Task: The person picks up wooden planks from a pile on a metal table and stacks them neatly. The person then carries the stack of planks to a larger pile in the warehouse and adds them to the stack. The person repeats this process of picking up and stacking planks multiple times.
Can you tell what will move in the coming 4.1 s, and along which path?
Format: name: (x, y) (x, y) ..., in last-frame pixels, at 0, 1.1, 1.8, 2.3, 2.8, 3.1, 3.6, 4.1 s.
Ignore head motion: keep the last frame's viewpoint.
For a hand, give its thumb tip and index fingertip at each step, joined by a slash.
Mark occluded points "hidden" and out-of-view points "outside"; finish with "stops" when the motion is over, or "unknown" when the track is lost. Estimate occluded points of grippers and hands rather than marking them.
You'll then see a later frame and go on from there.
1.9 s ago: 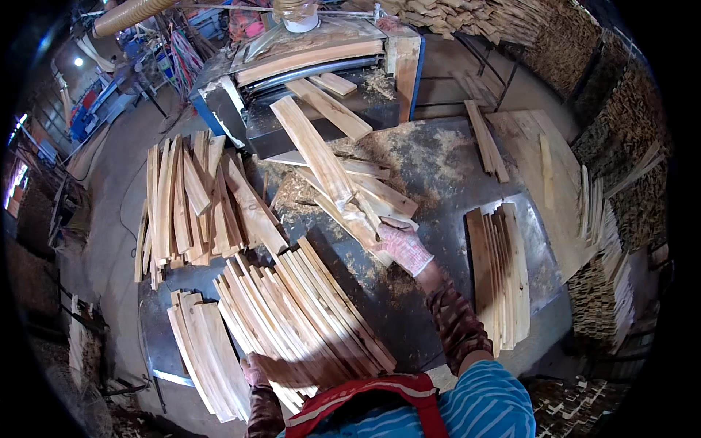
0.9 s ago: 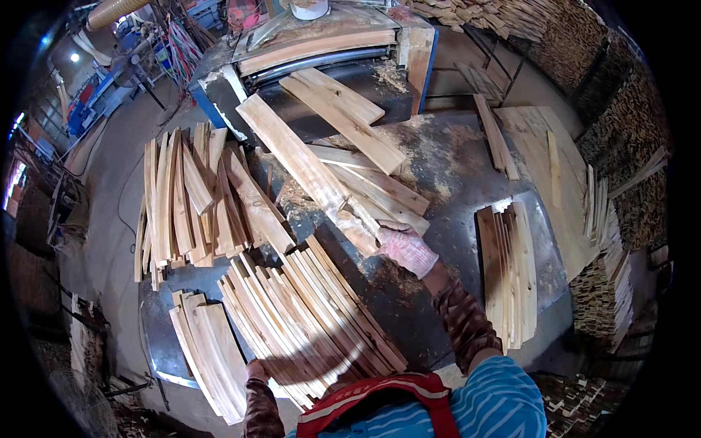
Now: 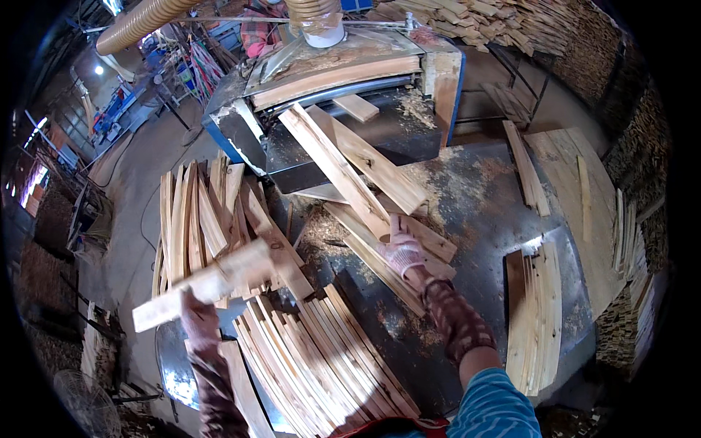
pale wooden plank: (203, 287) (133, 282) stops
pinkish wooden plank: (335, 172) (497, 324) (506, 317) stops
knotty wooden plank: (367, 159) (367, 159) (323, 228) (252, 343) (161, 248) (177, 234) stops
pale plank with a brown knot: (356, 106) (356, 106) (356, 106) (335, 248) (378, 332) (325, 319) (216, 371) (193, 326)
long light wooden plank: hidden hidden (275, 169) (275, 169) (275, 169) (275, 169) (275, 169) (294, 176)
left hand: (184, 290)/(188, 282) (392, 275)/(379, 260) (338, 255)/(336, 250) (263, 343)/(268, 331) (235, 239)/(233, 230) (346, 345)/(333, 310) (265, 380)/(277, 365) (264, 352)/(241, 342)
right hand: (379, 246)/(397, 218) (485, 336)/(499, 318) (416, 212)/(428, 179) (401, 290)/(395, 291) (437, 360)/(429, 362) (396, 362)/(391, 348) (347, 339)/(348, 309) (366, 196)/(376, 166)

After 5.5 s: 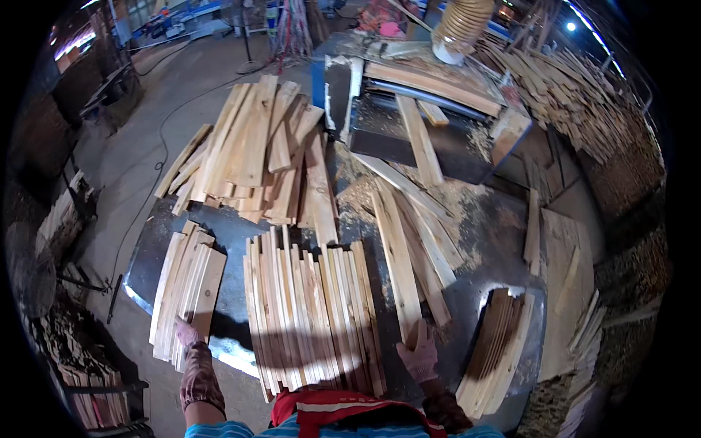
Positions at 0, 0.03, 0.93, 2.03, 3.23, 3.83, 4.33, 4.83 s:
pale plank with a brown knot: (206, 296) (208, 294) (251, 132) (276, 129) (276, 129) hidden hidden hidden
long light wooden plank: (396, 263) (398, 265) (373, 307) (382, 307) (382, 307) hidden hidden hidden
yellowish wooden plank: (419, 140) (419, 140) (419, 140) (333, 210) (323, 179) (269, 109) stops
pair of whitish wooden planks: hidden hidden (421, 123) (404, 220) (396, 158) (364, 154) (382, 163) (389, 216)
rough-edged yellow plank: hidden hidden hidden (442, 123) (442, 123) (442, 123) (409, 132) (418, 217)
left hand: (194, 321)/(181, 314) (194, 316)/(179, 309) (251, 176)/(250, 169) (318, 297)/(324, 281) (311, 274)/(314, 262) (365, 196)/(352, 189) (381, 195)/(381, 193) (373, 250)/(379, 247)
right hand: (400, 346)/(424, 321) (401, 346)/(424, 321) (384, 337)/(385, 340) (419, 297)/(416, 293) (394, 298)/(392, 297) (415, 194)/(415, 188) (409, 197)/(426, 172) (406, 277)/(405, 263)

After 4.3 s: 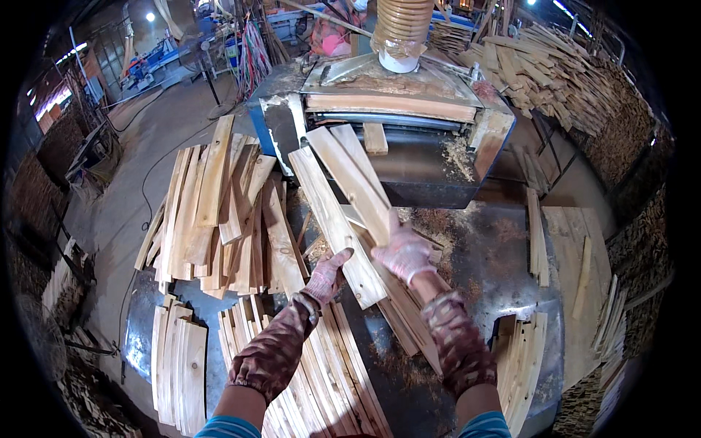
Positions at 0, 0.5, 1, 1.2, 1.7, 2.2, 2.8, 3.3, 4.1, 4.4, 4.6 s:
pair of whitish wooden planks: (334, 224) (337, 309) (311, 357) (295, 380) (244, 412) (179, 405) (205, 368) (198, 372) (207, 390) (203, 378) (186, 384)
rough-edged yellow plank: (353, 186) (375, 298) (381, 342) (374, 375) (357, 371) (368, 375) (369, 376) (369, 376) (369, 376) hidden hidden
tan wooden plank: (375, 138) (375, 138) (375, 138) (375, 138) (375, 138) (375, 138) (375, 138) (361, 198) (375, 276) (367, 292) (362, 277)
left hand: (349, 252)/(351, 246) (341, 323)/(353, 313) (331, 362)/(331, 345) (310, 377)/(313, 364) (265, 408)/(264, 392) (229, 418)/(227, 399) (213, 403)/(208, 398) (194, 404)/(191, 400) (236, 395)/(241, 398) (225, 374)/(222, 377) (229, 387)/(211, 382)
right hand: (381, 249)/(398, 215) (386, 345)/(385, 326) (399, 380)/(385, 370) (407, 386)/(371, 377) (392, 385)/(366, 386) (398, 409)/(402, 403) (405, 346)/(408, 334) (394, 248)/(389, 248) (407, 311)/(384, 323) (426, 346)/(397, 338) (409, 334)/(399, 336)

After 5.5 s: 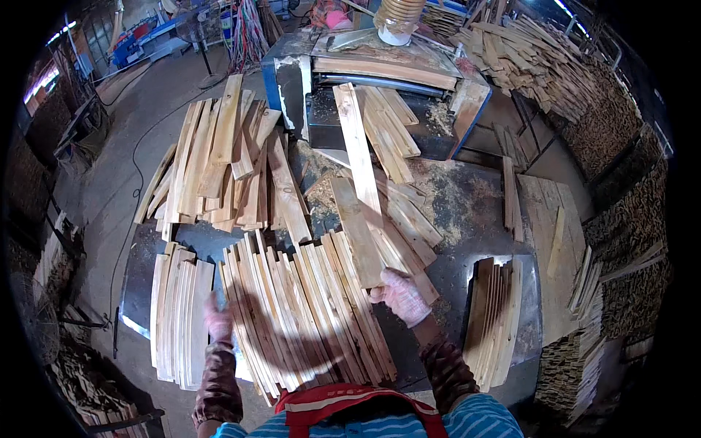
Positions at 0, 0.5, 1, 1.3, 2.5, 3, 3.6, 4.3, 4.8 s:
tan wooden plank: (357, 232) (329, 246) (237, 122) (229, 133) (229, 133) hidden hidden hidden hidden
light brown wooden plank: (357, 153) (357, 153) (357, 153) (357, 153) (357, 153) (357, 208) (329, 212) (219, 142) (229, 149)
pale wooden plank: hidden (382, 141) (382, 141) (342, 159) (204, 137) stops
streaked wooden plank: (386, 142) (386, 142) (390, 141) (367, 151) (436, 296) (465, 310) (471, 315) stops
long pale wooden plank: hidden hidden (406, 124) (406, 124) (406, 124) (406, 124) (383, 144) (380, 287) (390, 267)
wide pale wooden plank: hidden hidden (407, 124) (407, 124) (407, 124) (407, 124) (407, 124) (407, 124) (369, 192)
left hand: (230, 303)/(215, 293) (322, 246)/(325, 243) (226, 142)/(232, 144) (329, 196)/(331, 198) (313, 184)/(316, 183) (371, 222)/(343, 213) (333, 258)/(333, 248) (190, 162)/(186, 149) (380, 209)/(373, 209)
right hand: (387, 273)/(381, 276) (369, 327)/(361, 322) (410, 190)/(413, 184) (382, 223)/(385, 224) (440, 352)/(442, 353) (448, 366)/(471, 356) (406, 238)/(424, 221) (387, 363)/(389, 351) (382, 355)/(386, 348)

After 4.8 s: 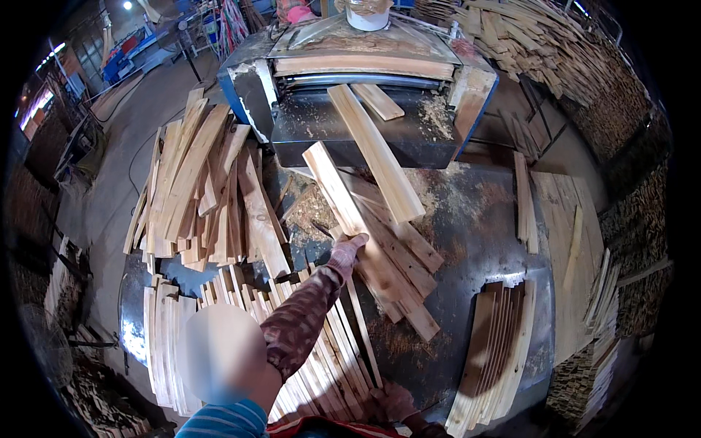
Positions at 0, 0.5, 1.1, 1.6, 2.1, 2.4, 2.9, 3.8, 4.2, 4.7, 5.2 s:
bundle of wooden planks: (294, 350) (294, 350) (291, 351) (280, 354) (287, 367) (313, 411) (313, 405) (449, 435) hidden hidden hidden
long pale wooden plank: (363, 328) (354, 340) hidden hidden hidden hidden hidden hidden hidden hidden hidden
wide pale wooden plank: (348, 219) (197, 287) (192, 346) stops
left hand: (367, 234)/(361, 231) (202, 316)/(208, 313) (218, 358)/(227, 360) (210, 353)/(216, 345) (206, 355)/(222, 351) unknown
right hand: (373, 391)/(380, 380) (372, 379)/(382, 366) (365, 356)/(379, 337) (354, 369)/(362, 358) (351, 381)/(358, 369) (382, 431)/(389, 422) (374, 432)/(375, 421) outside unknown

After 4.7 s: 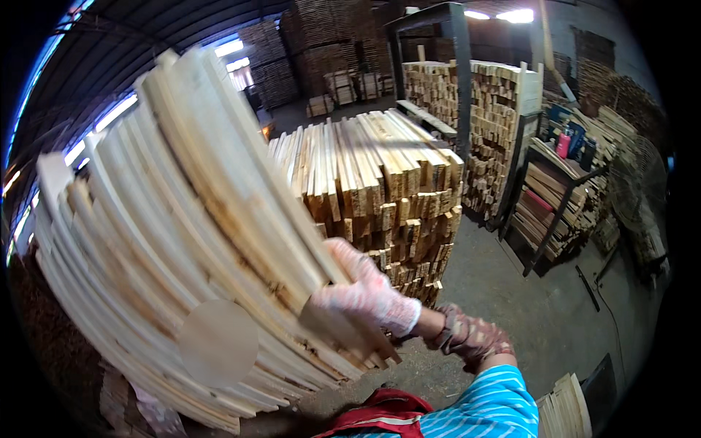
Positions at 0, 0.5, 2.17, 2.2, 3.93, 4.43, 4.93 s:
bundle of wooden planks: (197, 241) (321, 128) (339, 161) (336, 160) hidden hidden hidden
left hand: (197, 294)/(226, 284) (197, 141)/(225, 142) (238, 155)/(253, 153) (239, 156)/(255, 151) outside outside outside
right hand: (310, 297)/(310, 253) (398, 76)/(391, 87) (402, 106)/(405, 107) (399, 106)/(402, 107) (362, 398)/(354, 397) outside unknown

